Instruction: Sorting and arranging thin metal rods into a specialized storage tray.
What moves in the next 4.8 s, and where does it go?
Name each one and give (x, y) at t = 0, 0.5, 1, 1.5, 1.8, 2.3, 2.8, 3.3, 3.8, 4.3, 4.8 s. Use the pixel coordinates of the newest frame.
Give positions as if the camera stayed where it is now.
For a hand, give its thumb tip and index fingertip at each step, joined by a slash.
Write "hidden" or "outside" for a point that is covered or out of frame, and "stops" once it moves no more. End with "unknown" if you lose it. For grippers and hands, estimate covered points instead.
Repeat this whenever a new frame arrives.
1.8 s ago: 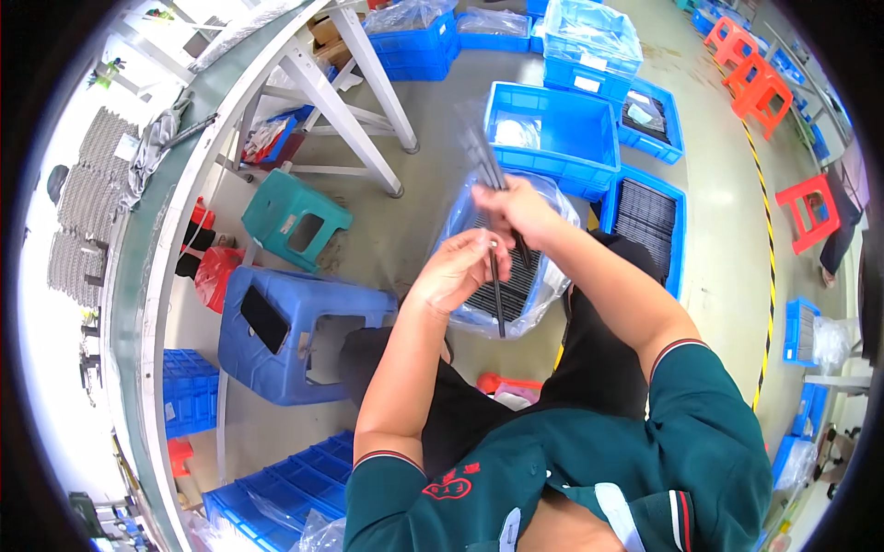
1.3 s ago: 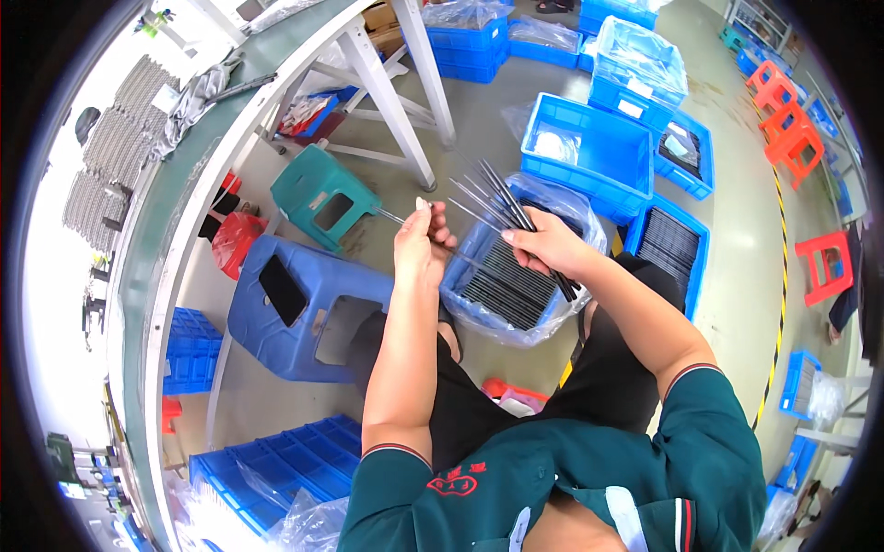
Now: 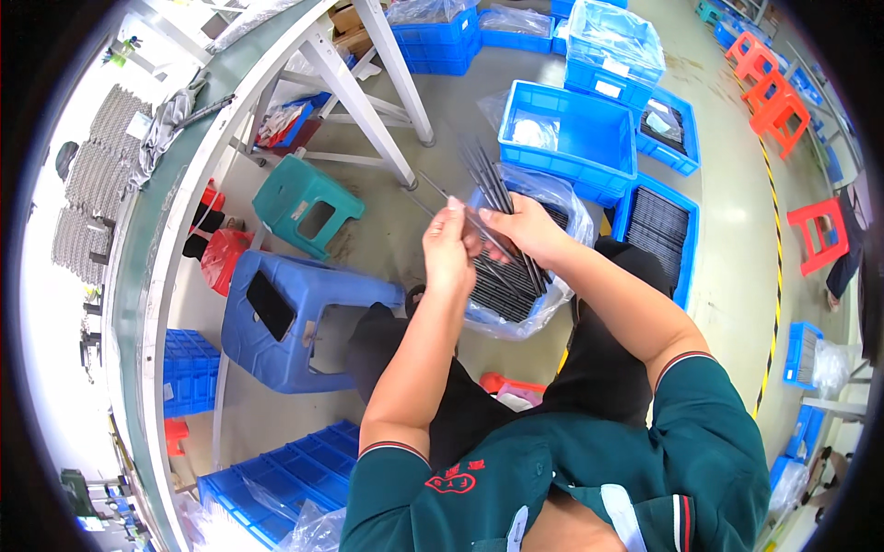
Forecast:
bundle of thin black rods: (504, 215) (512, 185) (585, 139) (489, 201) (507, 212) (508, 222) (509, 235) (516, 184) (589, 129) (492, 206) (504, 219)
small metal ring gauge: hidden hidden (489, 248) (489, 236) (423, 206) (426, 199) (453, 215) (481, 234) (510, 253) (499, 236) hidden
left hand: (449, 199)/(465, 216) (487, 209)/(503, 231) (484, 234)/(492, 263) (477, 222)/(492, 246) (415, 200)/(436, 209) (418, 194)/(439, 198) (436, 194)/(454, 208) (463, 203)/(478, 222) (502, 236)/(507, 263) (485, 220)/(498, 248) (408, 196)/(429, 208)
right hand: (483, 212)/(493, 219) (486, 186)/(506, 205) (563, 115)/(568, 133) (475, 205)/(489, 215) (488, 214)/(496, 210) (487, 226)/(499, 227) (481, 227)/(493, 234) (493, 185)/(499, 197) (566, 104)/(570, 123) (474, 208)/(491, 218) (487, 222)/(497, 225)

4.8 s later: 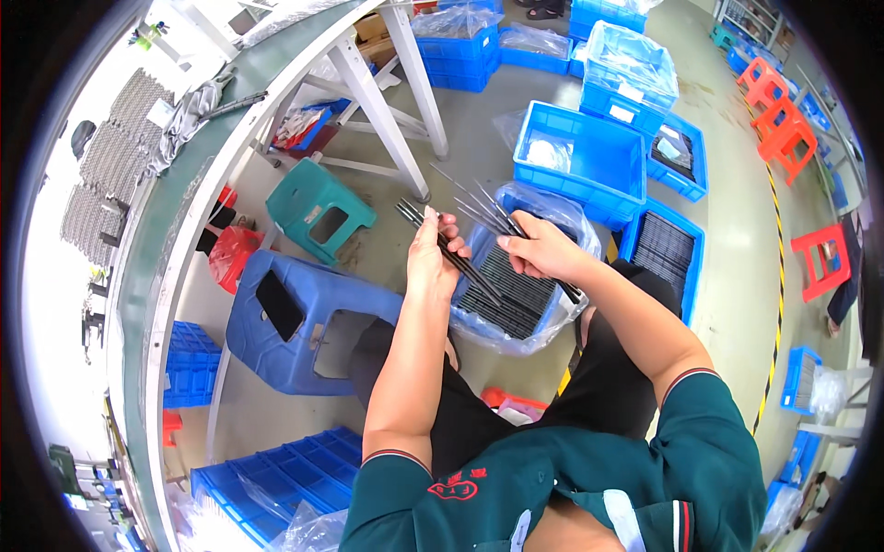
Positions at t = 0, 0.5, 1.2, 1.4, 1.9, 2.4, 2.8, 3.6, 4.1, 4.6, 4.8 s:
bundle of thin black rods: (518, 237) (502, 263) (507, 262) (509, 280) (520, 218) (561, 173) (493, 281) (448, 253) (465, 255) (480, 267) (497, 277)
left hand: (426, 208)/(445, 221) (392, 206)/(419, 210) (433, 204)/(446, 220) (378, 207)/(398, 219) (496, 222)/(506, 252) (522, 255)/(521, 282) (491, 236)/(502, 263) (424, 210)/(445, 223) (457, 212)/(474, 226) (468, 217)/(482, 240) (489, 223)/(506, 249)
right hand: (501, 239)/(510, 243) (500, 266)/(513, 278) (498, 252)/(493, 268) (498, 288)/(499, 296) (507, 211)/(514, 225) (548, 144)/(551, 161) (515, 181)/(522, 199) (501, 244)/(513, 250) (496, 245)/(502, 251) (500, 211)/(506, 221) (493, 205)/(501, 224)

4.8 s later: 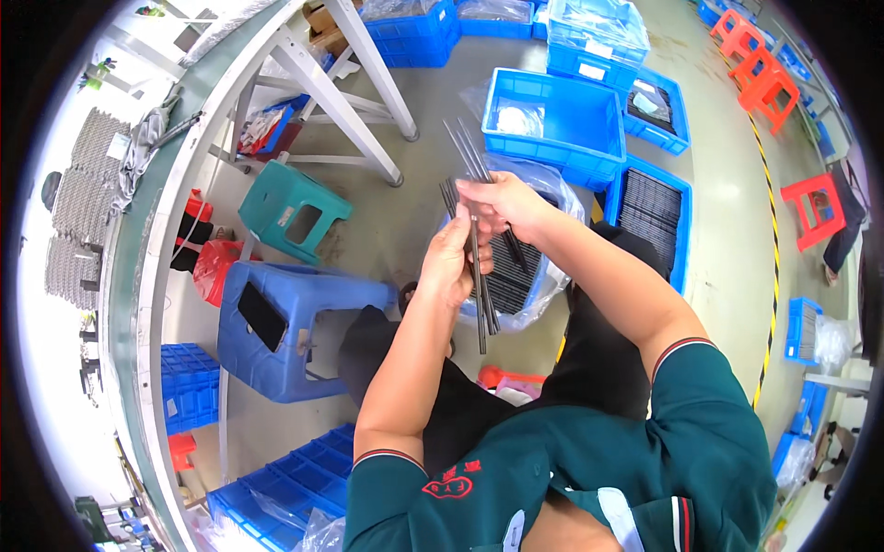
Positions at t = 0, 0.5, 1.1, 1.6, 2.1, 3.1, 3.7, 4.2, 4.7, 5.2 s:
bundle of thin black rods: (472, 259) (476, 281) (470, 278) (422, 249) (439, 246) (475, 268) (465, 268) (460, 260) (435, 246) (446, 247)
small metal ring gauge: hidden (486, 246) hidden hidden hidden hidden (463, 228) hidden hidden hidden
left hand: (456, 203)/(478, 229) (477, 234)/(485, 260) (459, 218)/(475, 242) (388, 203)/(410, 208) (410, 198)/(431, 210) (458, 204)/(475, 228) (450, 214)/(469, 241) (434, 207)/(456, 226) (399, 200)/(423, 204) (426, 197)/(447, 205)
right hand: (458, 184)/(470, 203) (555, 87)/(557, 106) (445, 200)/(465, 212) (471, 225)/(471, 226) (468, 235)/(480, 238) (457, 191)/(466, 201) (494, 134)/(504, 154) (456, 191)/(472, 208) (465, 233)/(464, 230) (462, 229)/(470, 235)

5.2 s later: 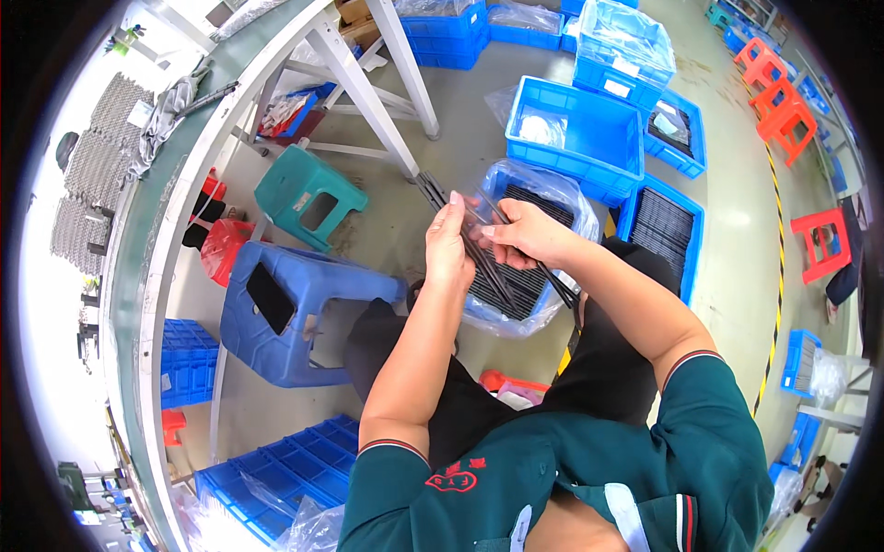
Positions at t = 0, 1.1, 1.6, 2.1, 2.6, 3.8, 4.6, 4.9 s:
bundle of thin black rods: (467, 244) (456, 239) (453, 230) (468, 236) (504, 274) (452, 235) (477, 247) (497, 260)
left hand: (452, 193)/(471, 204) (432, 191)/(451, 204) (419, 186)/(444, 182) (460, 193)/(478, 209) (514, 222)/(519, 245) (420, 191)/(442, 196) (461, 198)/(476, 213) (494, 215)/(505, 238)
right hand: (484, 228)/(491, 235) (484, 230)/(487, 236) (482, 226)/(476, 238) (484, 199)/(488, 221) (526, 130)/(528, 150) (491, 229)/(472, 199) (481, 188)/(485, 206) (500, 151)/(501, 170)

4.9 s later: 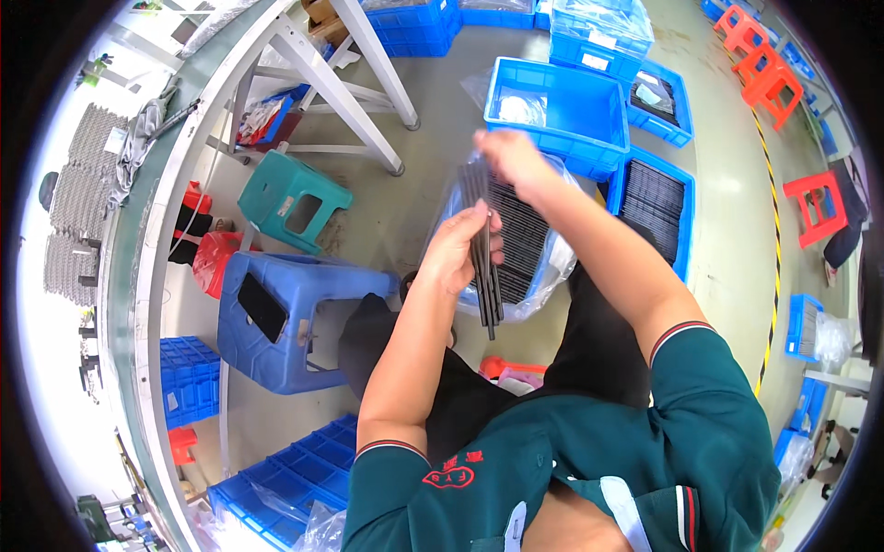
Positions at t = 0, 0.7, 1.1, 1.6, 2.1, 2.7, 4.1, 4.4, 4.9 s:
bundle of thin black rods: (482, 248) (469, 237) (479, 187) (469, 242) (491, 271) hidden hidden hidden hidden
small metal ring gauge: hidden (464, 195) (399, 200) (372, 222) (367, 226) (366, 228) (365, 231) (373, 218) (447, 174)
left hand: (476, 203)/(488, 225) (452, 185)/(473, 202) (387, 195)/(408, 202) (349, 220)/(381, 227) (345, 221)/(379, 233) (338, 224)/(379, 232) (344, 225)/(380, 237) (355, 211)/(389, 223) (425, 177)/(447, 196)
right hand: (477, 136)/(480, 155) (447, 172)/(467, 191) (453, 128)/(463, 148) (453, 246)/(470, 244) (486, 266)/(489, 260) (495, 276)/(496, 260) (486, 295)/(487, 296) (496, 300)/(498, 301) (632, 156)/(633, 150)

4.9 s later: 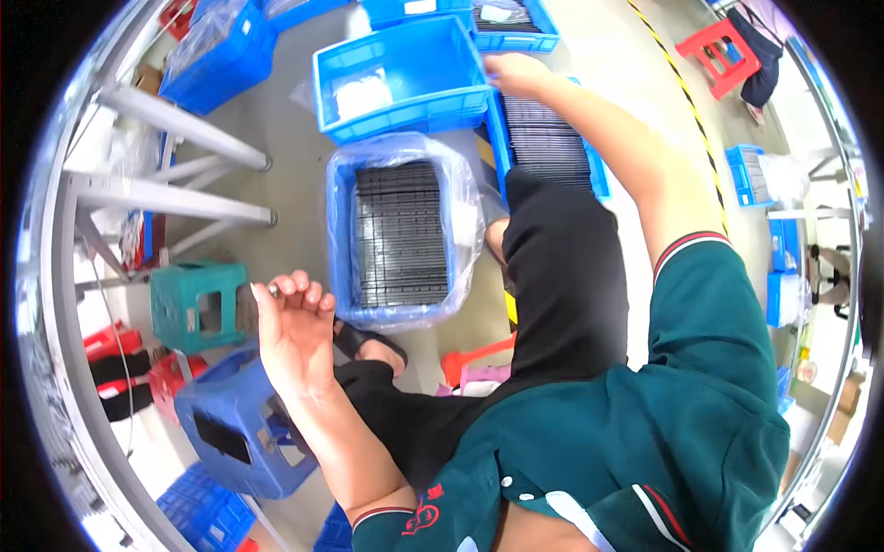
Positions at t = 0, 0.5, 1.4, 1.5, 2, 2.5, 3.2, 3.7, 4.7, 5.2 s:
bundle of thin black rods: hidden hidden (538, 191) (541, 193) (545, 200) (493, 126) (348, 296) (341, 292) (313, 229) (326, 223)
small metal ring gauge: (272, 288) (309, 276) (313, 273) (312, 274) (301, 284) (266, 300) (246, 321) (248, 315) (300, 314) (333, 314)
left hand: (255, 308)/(285, 311) (294, 274)/(317, 280) (299, 271)/(321, 277) (298, 272)/(320, 278) (285, 283)/(309, 287) (251, 302)/(277, 300) (233, 326)/(254, 313) (241, 316)/(260, 306) (332, 294)/(359, 305) (319, 309)/(347, 312)
right hand: (482, 105)/(481, 98) (556, 200)/(555, 189) (544, 182)/(546, 179) (545, 186)/(547, 183) (551, 208)/(556, 202) (487, 145)/(499, 144) (346, 321)/(358, 313) (334, 315)/(349, 309) (292, 248)/(319, 248) (301, 237)/(327, 233)

